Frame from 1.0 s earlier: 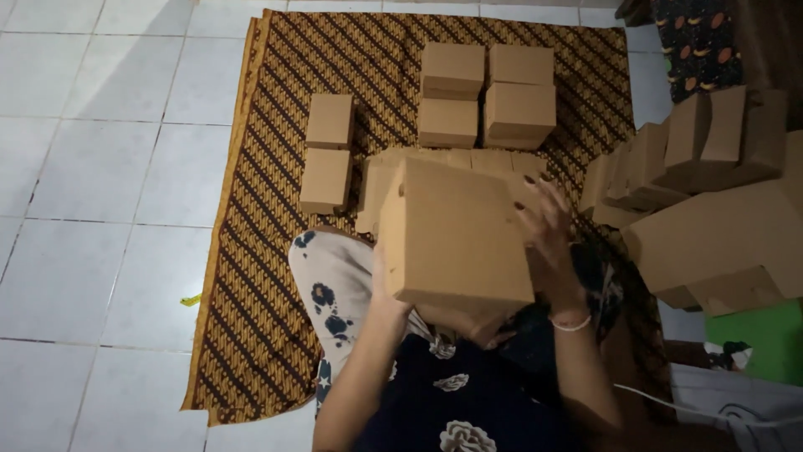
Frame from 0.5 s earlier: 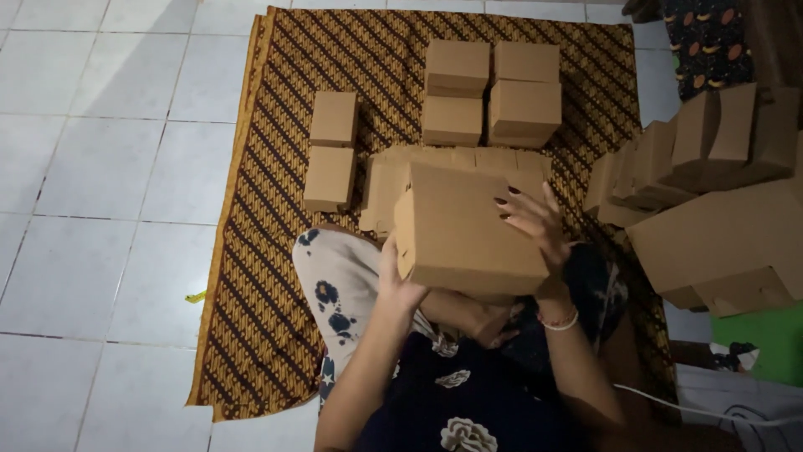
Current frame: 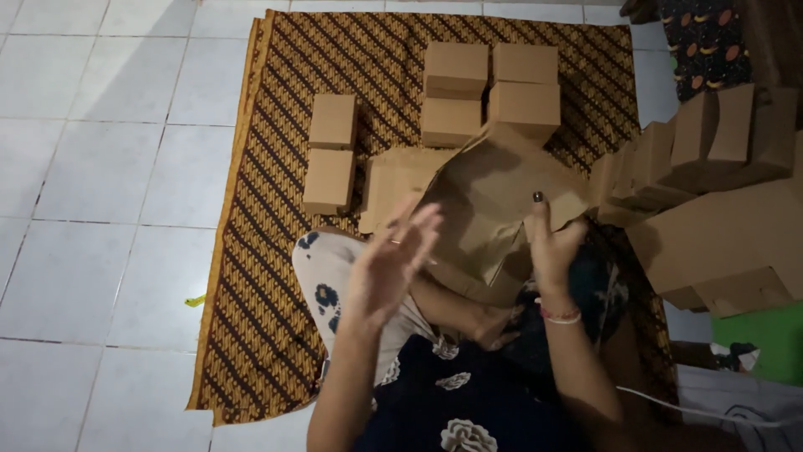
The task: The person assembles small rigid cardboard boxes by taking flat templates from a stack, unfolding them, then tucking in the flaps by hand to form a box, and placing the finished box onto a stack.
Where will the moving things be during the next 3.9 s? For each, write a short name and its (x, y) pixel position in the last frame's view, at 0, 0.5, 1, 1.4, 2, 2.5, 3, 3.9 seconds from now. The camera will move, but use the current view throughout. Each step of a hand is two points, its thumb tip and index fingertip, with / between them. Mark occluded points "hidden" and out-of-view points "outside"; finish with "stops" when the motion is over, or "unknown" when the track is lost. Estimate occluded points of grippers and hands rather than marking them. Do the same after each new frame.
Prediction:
brown cardboard box with lid: (499, 203) (484, 204) (456, 204) (449, 203) (450, 207) (438, 219) (429, 220) (449, 212)
left hand: (394, 227)/(414, 195) (414, 247)/(383, 208) (398, 230)/(396, 215) (396, 222)/(400, 212) (414, 236)/(396, 216) (422, 221)/(388, 193) (409, 204)/(377, 188) (400, 214)/(371, 192)
right hand: (531, 205)/(547, 199) (526, 201)/(551, 191) (507, 211)/(584, 174) (495, 228)/(533, 189) (495, 228)/(534, 201) (489, 251)/(500, 232) (496, 258)/(484, 243) (469, 251)/(497, 222)

